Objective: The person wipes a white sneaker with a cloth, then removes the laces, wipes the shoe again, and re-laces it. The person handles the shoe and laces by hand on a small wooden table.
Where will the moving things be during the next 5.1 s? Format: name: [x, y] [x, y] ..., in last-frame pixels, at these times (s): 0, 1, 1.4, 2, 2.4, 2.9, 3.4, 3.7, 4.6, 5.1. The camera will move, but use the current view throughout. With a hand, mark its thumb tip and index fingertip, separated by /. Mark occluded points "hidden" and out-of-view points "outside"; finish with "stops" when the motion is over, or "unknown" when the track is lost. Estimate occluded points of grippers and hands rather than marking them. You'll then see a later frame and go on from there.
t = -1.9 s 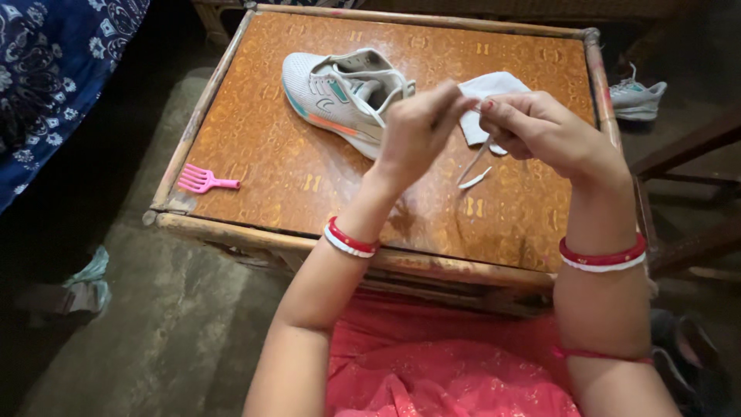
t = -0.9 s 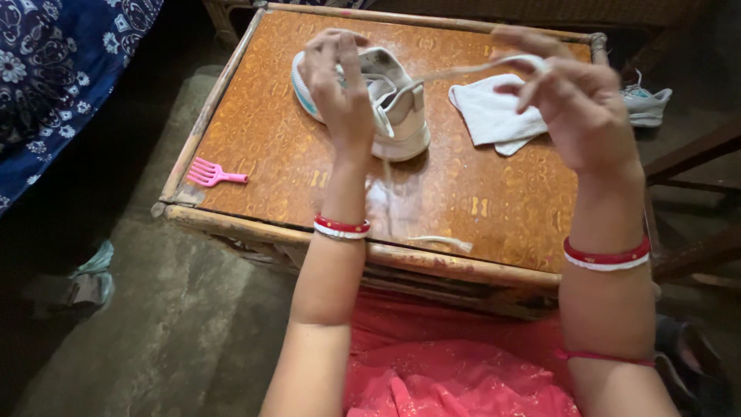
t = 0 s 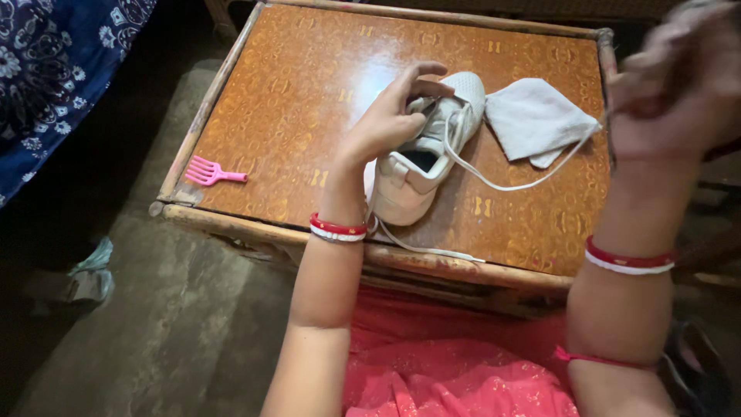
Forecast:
white sneaker: [424, 151] [436, 174] [440, 173] [448, 165] [448, 166] [448, 167] [452, 169] [452, 169] [445, 193] [440, 194]
white shoelace: [469, 169] [453, 128] [454, 125] [467, 130] [445, 120] [446, 126] [465, 123] [463, 132] [458, 158] [453, 160]
left hand: [418, 120]/[441, 69] [438, 88]/[439, 113] [434, 88]/[435, 112] [430, 85]/[434, 100] [427, 79]/[431, 97] [426, 78]/[429, 97] [421, 72]/[421, 92] [421, 72]/[421, 91] [448, 128]/[439, 140] [440, 130]/[439, 139]
right hand: [704, 36]/[670, 69] [451, 101]/[453, 93] [454, 92]/[456, 89] [476, 94]/[481, 87] [465, 133]/[460, 131] [459, 152]/[454, 135] [501, 83]/[484, 62] [477, 92]/[460, 78] [463, 137]/[458, 124] [462, 139]/[463, 128]

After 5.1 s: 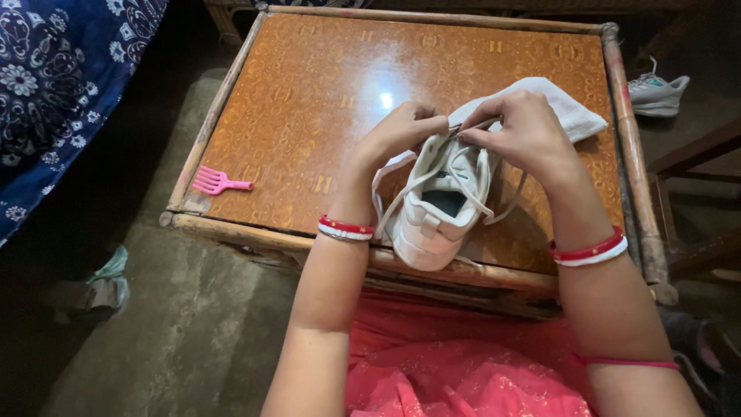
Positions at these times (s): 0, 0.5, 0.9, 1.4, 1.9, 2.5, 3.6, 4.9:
white sneaker: [445, 191] [441, 191] [440, 191] [441, 193] [449, 195] [456, 188] stops
white shoelace: [456, 156] [454, 150] [453, 150] [450, 156] [452, 158] [460, 142] stops
left hand: [444, 127]/[443, 136] [438, 123]/[437, 133] [438, 121]/[441, 130] [440, 123]/[442, 130] [452, 123]/[447, 132] [446, 117]/[440, 128] [425, 85]/[411, 85] [447, 111]/[433, 113]
right hand: [466, 135]/[467, 124] [466, 128]/[470, 119] [465, 130]/[469, 121] [464, 140]/[465, 133] [462, 136]/[463, 125] [471, 115]/[465, 111] [471, 143]/[452, 119] [476, 124]/[452, 116]

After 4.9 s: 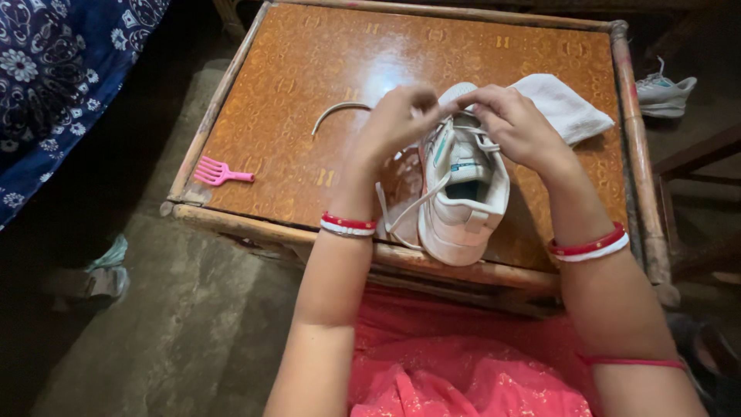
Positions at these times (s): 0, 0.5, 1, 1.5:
white shoelace: [457, 130] [438, 117] [399, 97] [432, 136]
left hand: [450, 100]/[435, 103] [416, 79]/[408, 85] [311, 40]/[317, 64] [439, 119]/[433, 115]
right hand: [478, 114]/[455, 106] [494, 117]/[456, 106] [487, 117]/[455, 105] [483, 117]/[455, 107]

